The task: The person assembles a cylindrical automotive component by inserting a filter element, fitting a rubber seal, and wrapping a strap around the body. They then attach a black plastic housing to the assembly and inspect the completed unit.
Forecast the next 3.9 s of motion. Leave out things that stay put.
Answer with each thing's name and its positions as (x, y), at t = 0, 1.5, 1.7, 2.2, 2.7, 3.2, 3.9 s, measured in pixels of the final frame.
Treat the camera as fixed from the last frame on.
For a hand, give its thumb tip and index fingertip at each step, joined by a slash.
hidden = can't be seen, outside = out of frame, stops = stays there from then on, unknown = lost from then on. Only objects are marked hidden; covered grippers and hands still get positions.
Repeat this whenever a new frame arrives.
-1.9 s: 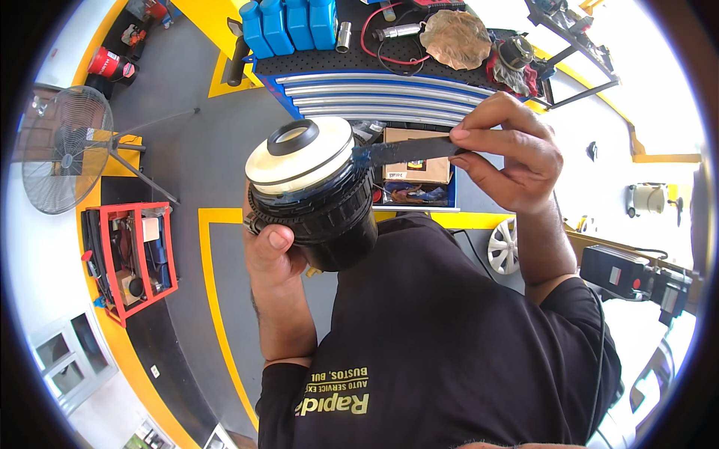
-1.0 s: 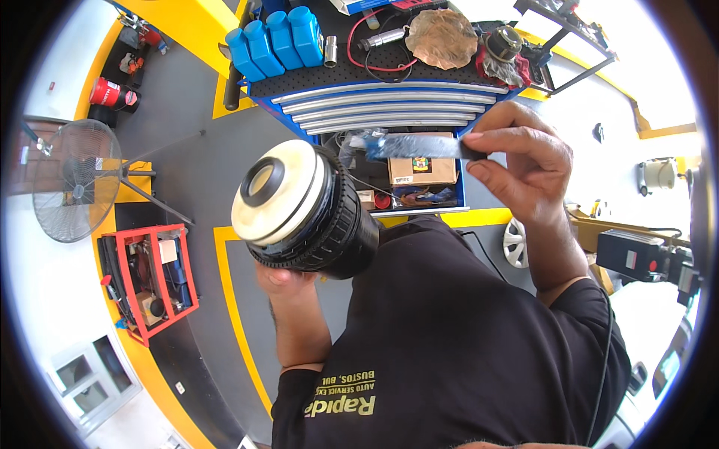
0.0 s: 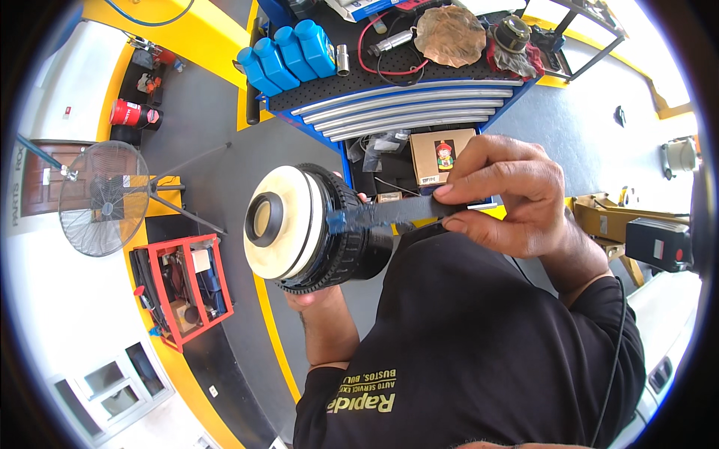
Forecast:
black cylindrical filter housing with cream filter element: (315, 228) (328, 264) (333, 257) (367, 164) (381, 110) (351, 103) (302, 132)
flat black applicator strip: (391, 212) (412, 240) (431, 145) (410, 55) (469, 3) outside (464, 11)
left hand: (298, 313)/(266, 187) (284, 328)/(296, 188) (278, 317)/(319, 176) (327, 234)/(330, 134) (451, 208)/(317, 98) (429, 204)/(301, 91) (301, 216)/(273, 119)
right hand: (452, 215)/(441, 191) (479, 239)/(468, 215) (484, 186)/(467, 150) (429, 99)/(420, 84) (479, 65)/(469, 40) (464, 93)/(479, 43) (514, 110)/(517, 49)

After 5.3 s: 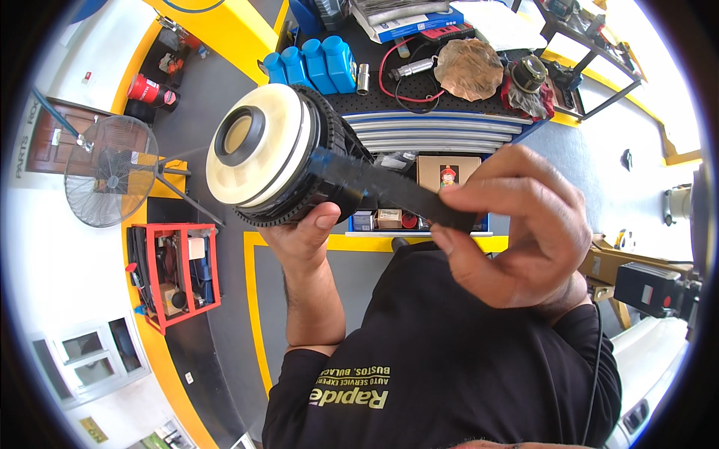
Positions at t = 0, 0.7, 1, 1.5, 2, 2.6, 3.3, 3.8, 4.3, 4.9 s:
black cylindrical filter housing with cream filter element: (288, 155) (294, 171) (293, 177) (294, 185) (295, 192) (303, 200) (302, 211) (305, 238) (306, 258) (304, 263)
flat black applicator strip: (391, 189) (412, 202) (418, 205) (430, 203) (434, 199) (438, 195) (434, 196) (438, 217) (437, 224) (433, 241)
left hand: (317, 211)/(265, 145) (332, 239)/(268, 154) (330, 247)/(268, 158) (328, 266)/(269, 164) (324, 276)/(269, 173) (313, 286)/(262, 169) (293, 301)/(254, 162) (287, 323)/(277, 155) (280, 251)/(298, 166) (287, 202)/(327, 182)
right hand: (453, 228)/(452, 187) (474, 233)/(472, 195) (480, 239)/(479, 200) (490, 239)/(490, 197) (496, 237)/(491, 196) (499, 226)/(493, 184) (495, 230)/(489, 188) (501, 241)/(491, 198) (500, 250)/(490, 205) (500, 263)/(487, 221)

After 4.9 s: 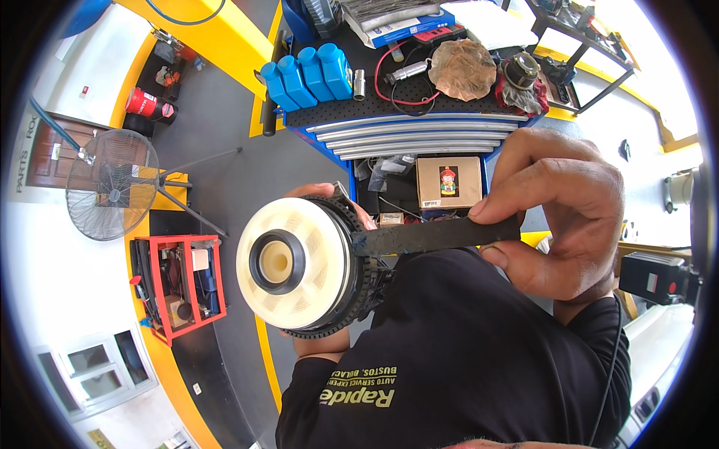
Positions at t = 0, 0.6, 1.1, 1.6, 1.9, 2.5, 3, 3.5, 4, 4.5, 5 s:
black cylindrical filter housing with cream filter element: (309, 266) (305, 262) (306, 265) (306, 283) (310, 288) (319, 282) (329, 280) (331, 291) (370, 305) (379, 298) (379, 293)
flat black applicator strip: (434, 236) (431, 250) (434, 242) (427, 244) (433, 260) (450, 275) (446, 272) (410, 263) (429, 267) (423, 268) (389, 285)
left hand: (290, 207)/(328, 186) (288, 233)/(318, 170) (288, 233)/(321, 182) (318, 237)/(332, 210) (321, 276)/(335, 216) (317, 242)/(351, 214) (319, 232)/(351, 218) (347, 259)/(390, 241) (378, 326)/(386, 239) (396, 325)/(391, 231) (379, 332)/(392, 227)
right hand: (500, 254)/(484, 213) (500, 264)/(483, 226) (499, 257)/(482, 218) (488, 254)/(469, 218) (497, 265)/(473, 231) (501, 286)/(482, 254) (494, 285)/(471, 262) (477, 268)/(446, 253) (488, 300)/(464, 292) (489, 300)/(464, 302) (447, 317)/(431, 322)

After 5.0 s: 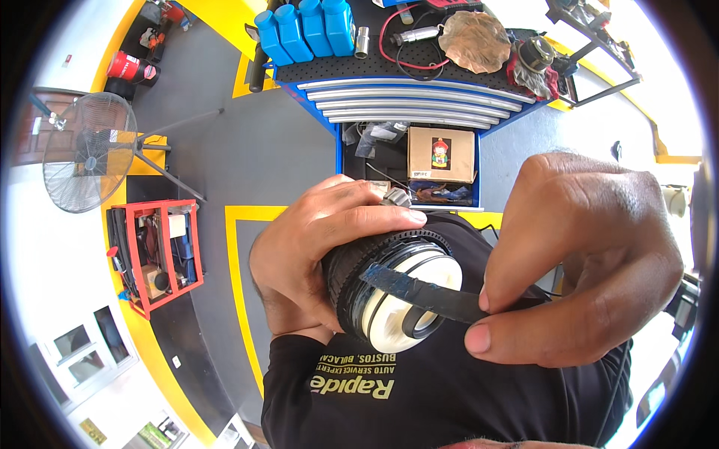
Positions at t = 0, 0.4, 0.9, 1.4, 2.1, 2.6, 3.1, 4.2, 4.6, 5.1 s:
black cylindrical filter housing with cream filter element: (390, 287) (385, 275) (298, 200) (336, 223) (347, 187) (340, 178) (333, 195) (329, 217) (332, 177) (320, 134)
flat black applicator strip: (425, 294) (511, 171) (435, 175) hidden hidden hidden hidden hidden hidden hidden
left hand: (384, 330)/(412, 210) (392, 292)/(400, 194) (294, 223)/(282, 191) (344, 237)/(324, 216) (365, 207)/(333, 172) (369, 202)/(300, 155) (359, 223)/(290, 168) (377, 257)/(278, 188) (383, 214)/(288, 157) (374, 147)/(270, 128)
right hand: (491, 335)/(485, 348) (553, 185)/(545, 166) (455, 171)/(452, 168) (412, 194)/(412, 193) (423, 197)/(422, 193) (404, 203)/(364, 168) (350, 256)/(317, 186) (386, 166)/(325, 163) (399, 196)/(367, 135) (373, 221)/(373, 132)

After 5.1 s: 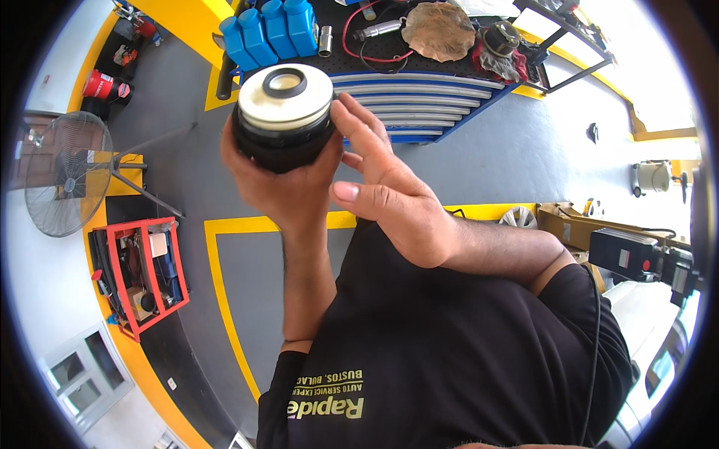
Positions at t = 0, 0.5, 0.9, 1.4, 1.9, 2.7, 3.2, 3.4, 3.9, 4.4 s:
black cylindrical filter housing with cream filter element: (284, 116) (291, 112) (305, 116) (352, 146) (437, 121) (421, 121) (414, 63) (449, 34) (577, 38) (586, 21)
round tan and dark rag: (438, 30) (438, 30) (438, 30) (438, 30) (438, 30) (430, 32) outside outside (624, 126) (608, 56)
left hand: (338, 125)/(236, 113) (322, 119)/(241, 100) (335, 132)/(250, 100) (372, 152)/(309, 126) (452, 150)/(407, 88) (452, 138)/(381, 113) (442, 84)/(383, 47) (480, 62)/(417, 15) (592, 55)/(561, 23) (594, 28)/(576, 13)
right hand: (338, 188)/(335, 107) (310, 220)/(315, 123) (322, 203)/(303, 129) (362, 159)/(361, 95) (509, 89)/(465, 86) (430, 71)/(421, 51) (458, 11)/(456, 5) outside (625, 134)/(624, 133) (613, 65)/(614, 66)

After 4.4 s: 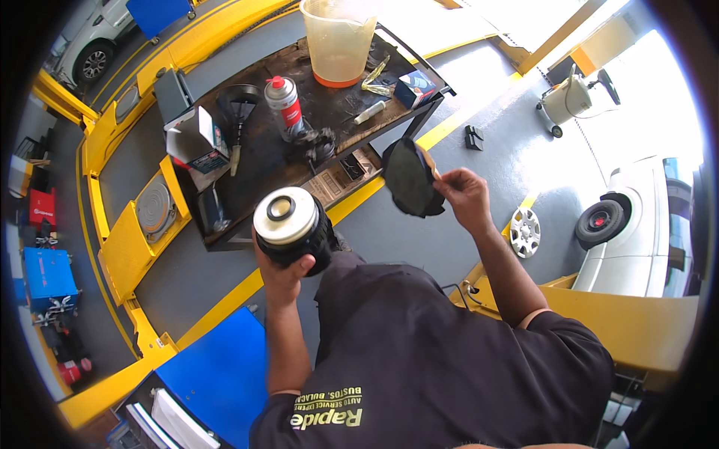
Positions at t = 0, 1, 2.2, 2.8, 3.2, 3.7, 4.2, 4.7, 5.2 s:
black cylindrical filter housing with cream filter element: (293, 230) (308, 215) (278, 241) (268, 182) (256, 120) (272, 58) (277, 63) (282, 70) (293, 65)
round tan and dark rag: (413, 177) (409, 78) stops
left hand: (312, 259)/(270, 210) (329, 214)/(277, 227) (290, 240)/(255, 237) (236, 220)/(236, 179) (241, 153)/(220, 124) (310, 83)/(219, 74) (292, 89)/(227, 73) (297, 90)/(234, 74) (308, 86)/(244, 66)
right hand: (436, 183)/(440, 182) (409, 100)/(407, 96) (300, 154)/(306, 136) (304, 150)/(305, 136) (318, 96)/(291, 90) (343, 92)/(301, 35) (340, 93)/(304, 45) (329, 58)/(301, 16) (322, 1)/(263, 22)

